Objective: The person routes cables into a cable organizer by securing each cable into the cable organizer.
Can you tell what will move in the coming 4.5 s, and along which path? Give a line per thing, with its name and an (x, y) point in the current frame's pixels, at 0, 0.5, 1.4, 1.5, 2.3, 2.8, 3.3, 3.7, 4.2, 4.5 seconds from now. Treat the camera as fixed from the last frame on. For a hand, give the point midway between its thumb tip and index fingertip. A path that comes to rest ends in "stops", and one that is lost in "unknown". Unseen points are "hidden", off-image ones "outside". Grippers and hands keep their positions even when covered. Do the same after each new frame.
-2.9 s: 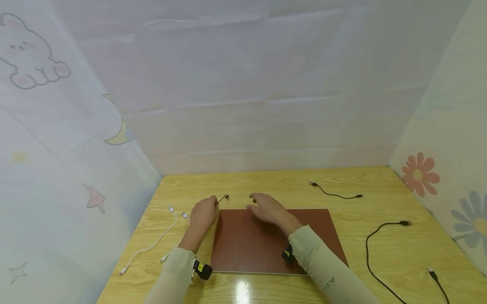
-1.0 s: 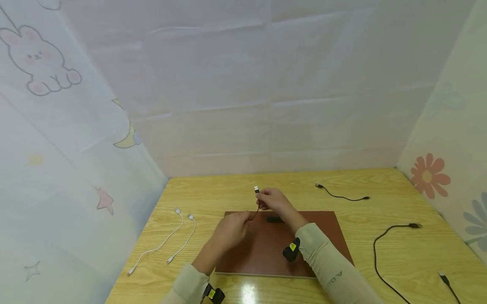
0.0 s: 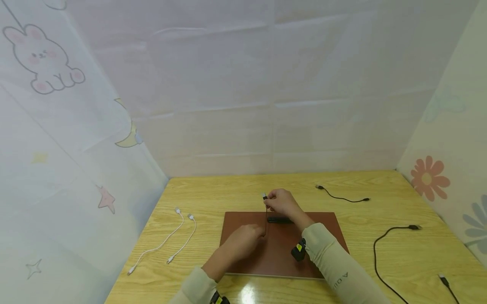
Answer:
short black USB cable: (266, 224) (268, 227) (270, 233) stops
left hand: (268, 239) (270, 248) (268, 250) stops
right hand: (270, 204) (273, 207) (275, 210) stops

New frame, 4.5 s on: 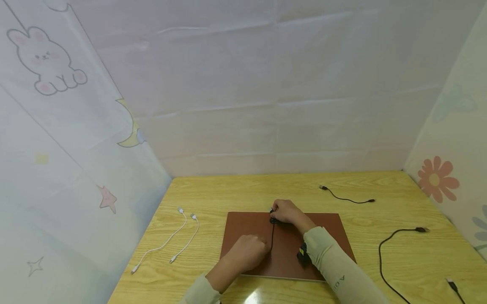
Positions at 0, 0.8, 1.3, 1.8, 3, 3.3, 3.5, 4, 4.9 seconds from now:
left hand: (268, 254) (271, 251) (266, 252) (249, 241) (215, 235) (209, 235) (206, 236) (199, 238) (195, 239)

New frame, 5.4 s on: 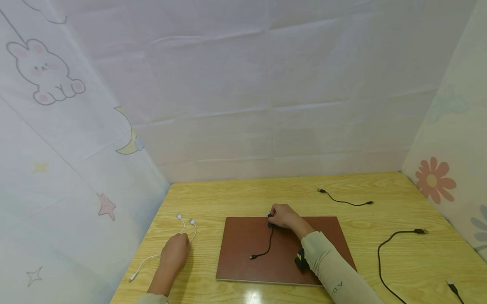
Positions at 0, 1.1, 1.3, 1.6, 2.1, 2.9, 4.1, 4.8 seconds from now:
short white USB cable: (191, 241) (203, 235) (202, 235) (197, 234) (187, 236) (195, 233) (233, 228) (250, 227)
left hand: (191, 247) (190, 247) (191, 246) (194, 241) (193, 236) (204, 229) (235, 221) (254, 220)
right hand: (276, 219) (277, 219) (277, 219) (277, 219) (276, 219) (276, 211) (273, 210) (271, 211)

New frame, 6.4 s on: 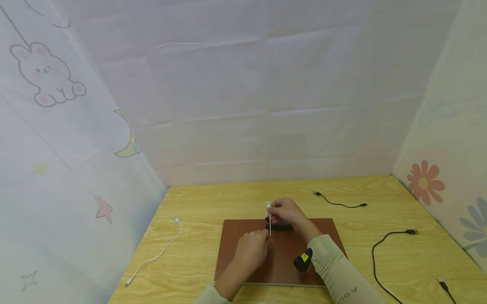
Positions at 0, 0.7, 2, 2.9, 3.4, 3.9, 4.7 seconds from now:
short white USB cable: (270, 230) (274, 234) (276, 239) stops
left hand: (274, 243) (276, 256) (278, 263) stops
right hand: (273, 211) (275, 213) (277, 217) stops

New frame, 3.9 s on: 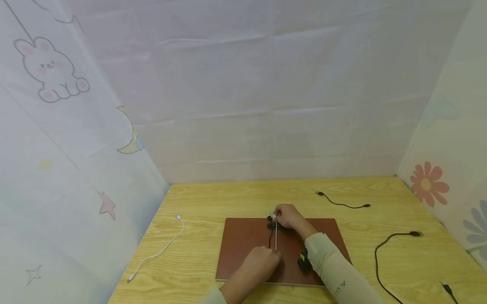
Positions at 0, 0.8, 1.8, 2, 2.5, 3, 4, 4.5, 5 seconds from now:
left hand: (279, 264) (278, 265) (278, 264) (276, 265) (271, 271) (242, 258) (169, 246) (170, 250) (171, 251)

